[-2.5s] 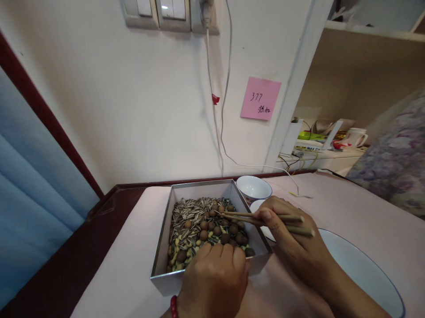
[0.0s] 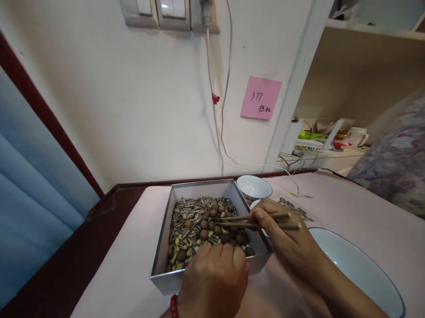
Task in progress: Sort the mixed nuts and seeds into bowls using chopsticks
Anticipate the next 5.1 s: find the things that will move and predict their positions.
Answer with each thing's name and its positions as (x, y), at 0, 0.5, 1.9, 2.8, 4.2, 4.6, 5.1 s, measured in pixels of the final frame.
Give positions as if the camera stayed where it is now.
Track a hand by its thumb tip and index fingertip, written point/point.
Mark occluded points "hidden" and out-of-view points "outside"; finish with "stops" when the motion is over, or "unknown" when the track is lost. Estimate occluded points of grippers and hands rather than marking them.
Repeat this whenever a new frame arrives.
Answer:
pair of wooden chopsticks: (256, 222) (256, 221) (334, 199) (252, 230) (318, 194) (291, 209) (236, 235)
right hand: (255, 209)/(259, 229) (257, 207)/(259, 227) (331, 186)/(316, 196) (254, 221)/(248, 237) (309, 184)/(307, 193) (295, 200)/(280, 203) (238, 227)/(234, 242)

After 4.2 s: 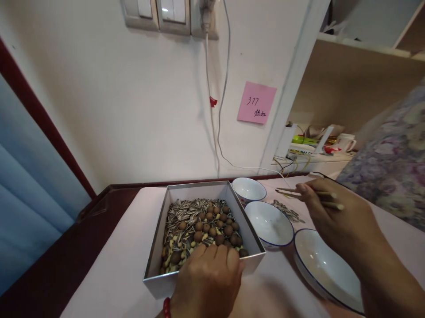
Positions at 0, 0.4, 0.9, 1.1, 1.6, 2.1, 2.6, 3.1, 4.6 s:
pair of wooden chopsticks: (308, 197) (283, 211) (231, 236) (232, 236) (274, 218) (300, 197) (239, 235) (238, 237) (264, 222)
right hand: (301, 187)/(299, 196) (287, 202)/(273, 205) (233, 229)/(228, 244) (233, 226)/(229, 244) (278, 212)/(266, 216) (296, 192)/(291, 198) (244, 227)/(238, 242) (238, 232)/(233, 247) (274, 209)/(260, 218)

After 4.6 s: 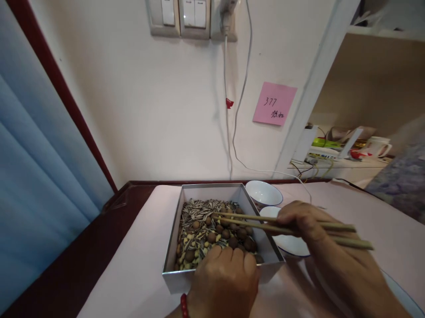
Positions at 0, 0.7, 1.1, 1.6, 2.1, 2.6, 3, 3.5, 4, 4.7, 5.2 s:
pair of wooden chopsticks: (287, 227) (257, 236) (331, 209) (335, 206) (256, 232) (265, 232) (347, 206) (305, 222) (257, 235) (266, 233) (258, 233)
right hand: (299, 215)/(282, 222) (260, 225)/(256, 242) (337, 200)/(320, 203) (333, 198)/(319, 200) (259, 225)/(255, 241) (271, 221)/(264, 237) (342, 197)/(332, 203) (310, 211)/(293, 217) (257, 224)/(257, 244) (266, 224)/(260, 240) (264, 224)/(258, 240)

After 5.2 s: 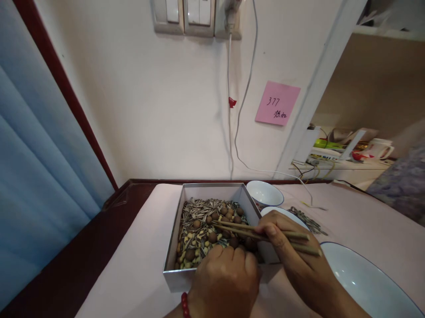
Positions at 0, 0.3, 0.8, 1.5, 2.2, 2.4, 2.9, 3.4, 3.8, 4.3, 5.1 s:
pair of wooden chopsticks: (261, 233) (337, 212) (323, 218) (258, 236) (282, 231) (338, 210) (297, 219) (247, 239) (245, 243) (247, 246) (247, 246)
left hand: (249, 263)/(249, 273) (254, 264)/(250, 273) (254, 264)/(250, 274) (247, 262)/(248, 273) (249, 262)/(248, 272) (252, 265)/(249, 273) (251, 264)/(250, 274) (246, 259)/(250, 265) (246, 260)/(249, 264) (247, 261)/(248, 264) (244, 260)/(248, 267)
right hand: (267, 224)/(260, 240) (339, 203)/(321, 206) (324, 205)/(306, 209) (259, 227)/(258, 247) (288, 222)/(276, 232) (342, 203)/(325, 207) (298, 217)/(285, 218) (250, 234)/(245, 247) (246, 239)/(241, 250) (247, 244)/(242, 258) (247, 246)/(242, 258)

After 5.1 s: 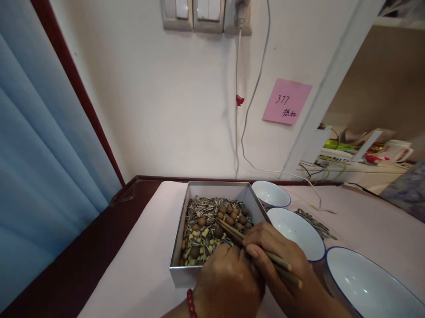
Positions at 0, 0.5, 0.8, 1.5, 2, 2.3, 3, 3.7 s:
pair of wooden chopsticks: (254, 246) (260, 245) (253, 246) (276, 240) (370, 208) (304, 226) (248, 237) (262, 235)
left hand: (250, 260)/(253, 267) (252, 259)/(255, 265) (250, 261)/(254, 266) (253, 260)/(256, 271) (260, 263)/(255, 273) (256, 263)/(256, 275) (252, 259)/(254, 253) (254, 262)/(256, 271)
right hand: (254, 246)/(248, 258) (260, 243)/(255, 257) (252, 245)/(246, 257) (279, 238)/(269, 246) (363, 200)/(349, 206) (305, 220)/(289, 224) (248, 233)/(244, 248) (265, 227)/(259, 242)

